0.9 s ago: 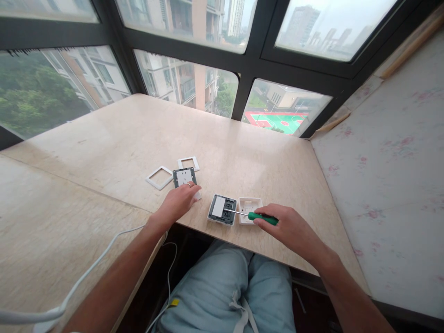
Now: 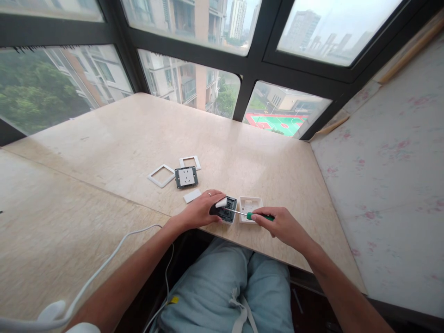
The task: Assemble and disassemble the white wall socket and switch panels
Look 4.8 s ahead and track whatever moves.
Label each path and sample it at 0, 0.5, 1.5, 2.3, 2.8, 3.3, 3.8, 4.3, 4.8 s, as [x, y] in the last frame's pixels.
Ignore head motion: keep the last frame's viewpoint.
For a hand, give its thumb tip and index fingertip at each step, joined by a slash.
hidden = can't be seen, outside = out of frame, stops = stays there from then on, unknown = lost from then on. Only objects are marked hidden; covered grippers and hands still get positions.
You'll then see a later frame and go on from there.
green-handled screwdriver: [250, 216] [251, 218] [266, 219] [258, 210] [284, 210] [256, 197] [252, 196] [250, 196] [255, 198]
white switch rocker cover: [221, 203] [228, 216] [192, 187] [164, 193] [158, 199] stops
left hand: [221, 221]/[228, 199] [224, 221]/[229, 195] [192, 193]/[188, 189] [166, 200]/[158, 197] [232, 220]/[231, 190] [237, 223]/[236, 193] stops
right hand: [254, 216]/[252, 221] [254, 216]/[253, 225] [271, 227]/[265, 221] [264, 221]/[265, 208] [287, 207]/[298, 200] [266, 182]/[267, 185] [256, 182]/[258, 185] [240, 193]/[243, 191] [248, 193]/[251, 193]

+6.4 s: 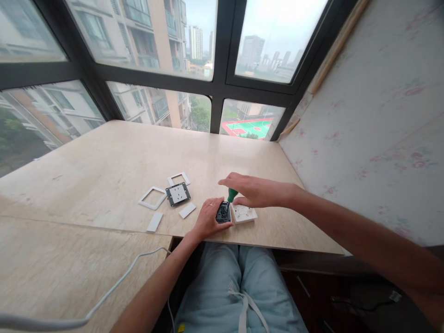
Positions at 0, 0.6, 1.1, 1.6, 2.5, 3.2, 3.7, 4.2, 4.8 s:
green-handled screwdriver: [232, 194] [233, 194] [236, 196] [237, 196] [232, 190] [235, 193] [222, 189] [220, 193] [222, 195]
left hand: [232, 224]/[226, 199] [232, 223]/[225, 198] [232, 224]/[226, 199] [232, 224]/[226, 198] [234, 225]/[226, 196] [209, 207]/[212, 195] stops
right hand: [233, 197]/[220, 188] [232, 198]/[223, 185] [232, 193]/[232, 178] [231, 190]/[237, 183] [235, 196]/[224, 184] [235, 188]/[236, 186] [229, 187]/[225, 185] [225, 190]/[224, 189] [228, 190]/[228, 189]

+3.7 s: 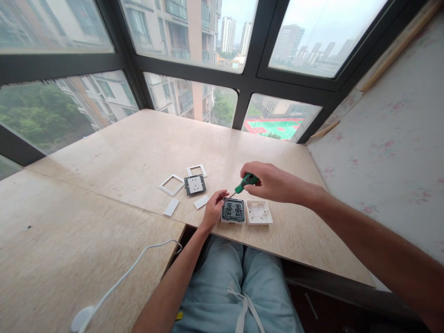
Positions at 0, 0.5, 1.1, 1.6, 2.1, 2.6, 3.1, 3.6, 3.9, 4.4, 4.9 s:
green-handled screwdriver: [241, 186] [239, 190] [240, 193] [233, 196] [236, 192] [232, 192] [236, 194] [233, 193] [235, 189] [233, 188] [236, 191]
right hand: [249, 185]/[245, 183] [244, 188]/[243, 187] [247, 188]/[247, 187] [229, 187]/[233, 185] [228, 182]/[238, 180] [227, 184]/[237, 179] [227, 183]/[240, 181] [227, 184]/[237, 179] [231, 192]/[229, 180] [229, 192]/[225, 175] [231, 191]/[231, 179]

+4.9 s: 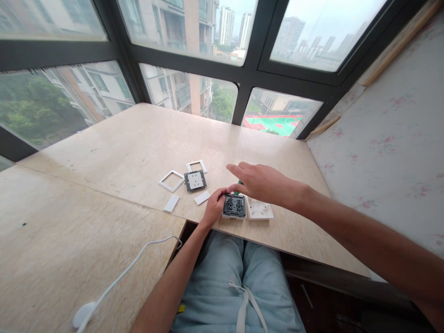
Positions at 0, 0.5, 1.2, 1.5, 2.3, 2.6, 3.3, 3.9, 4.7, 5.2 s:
green-handled screwdriver: [238, 187] [236, 188] [254, 173] [249, 177] [242, 178] [243, 178] [243, 178] [244, 179] [273, 169] [269, 171]
left hand: [225, 195]/[231, 191] [225, 195]/[231, 191] [238, 206]/[233, 190] [247, 224]/[244, 193] [241, 222]/[242, 195] [240, 221]/[243, 196] [243, 219]/[246, 196] [247, 219]/[242, 189] [243, 214]/[233, 184] [241, 212]/[227, 187]
right hand: [233, 186]/[232, 175] [242, 190]/[234, 185] [257, 170]/[261, 171] [254, 176]/[256, 178] [248, 182]/[247, 178] [250, 181]/[249, 178] [252, 181]/[249, 178] [250, 183]/[250, 179] [282, 158]/[279, 156] [268, 161]/[266, 159]

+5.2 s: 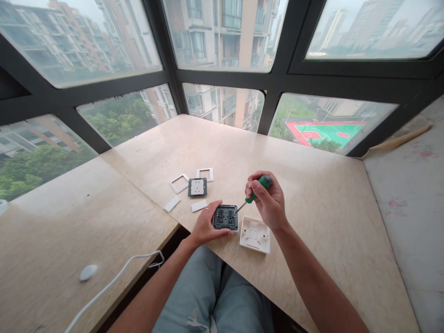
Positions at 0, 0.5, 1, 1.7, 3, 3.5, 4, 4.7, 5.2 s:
green-handled screwdriver: [253, 195] [247, 198] [242, 200] [236, 199] [247, 196] [246, 197] [242, 200] [243, 201] [246, 201]
right hand: [253, 182]/[253, 179] [244, 185]/[246, 182] [233, 203]/[232, 194] [232, 205]/[235, 190] [251, 190]/[250, 174] [250, 191]/[249, 176] [245, 197]/[242, 181] [241, 195]/[246, 178] [245, 196]/[246, 174]

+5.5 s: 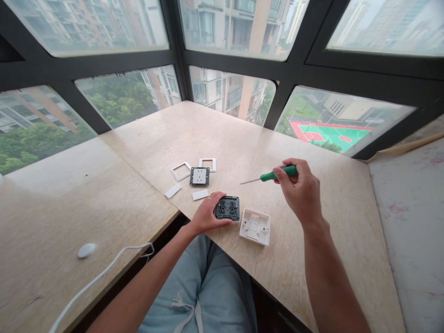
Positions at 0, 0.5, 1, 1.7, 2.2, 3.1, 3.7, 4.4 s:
green-handled screwdriver: [269, 176] [256, 179] [249, 181] [245, 186] stops
dark switch mechanism module: [227, 208] [232, 208] [230, 210] [226, 195] [213, 177] stops
left hand: [233, 223]/[228, 194] [236, 223]/[238, 202] [232, 228]/[236, 200] [232, 214]/[233, 185] [204, 166]/[220, 170] [208, 166]/[216, 168] [217, 179]/[218, 171] [214, 171]/[217, 172]
right hand: [276, 169]/[280, 164] [261, 176]/[265, 176] [255, 185]/[256, 183] [252, 188]/[251, 189] [250, 190]/[249, 191] stops

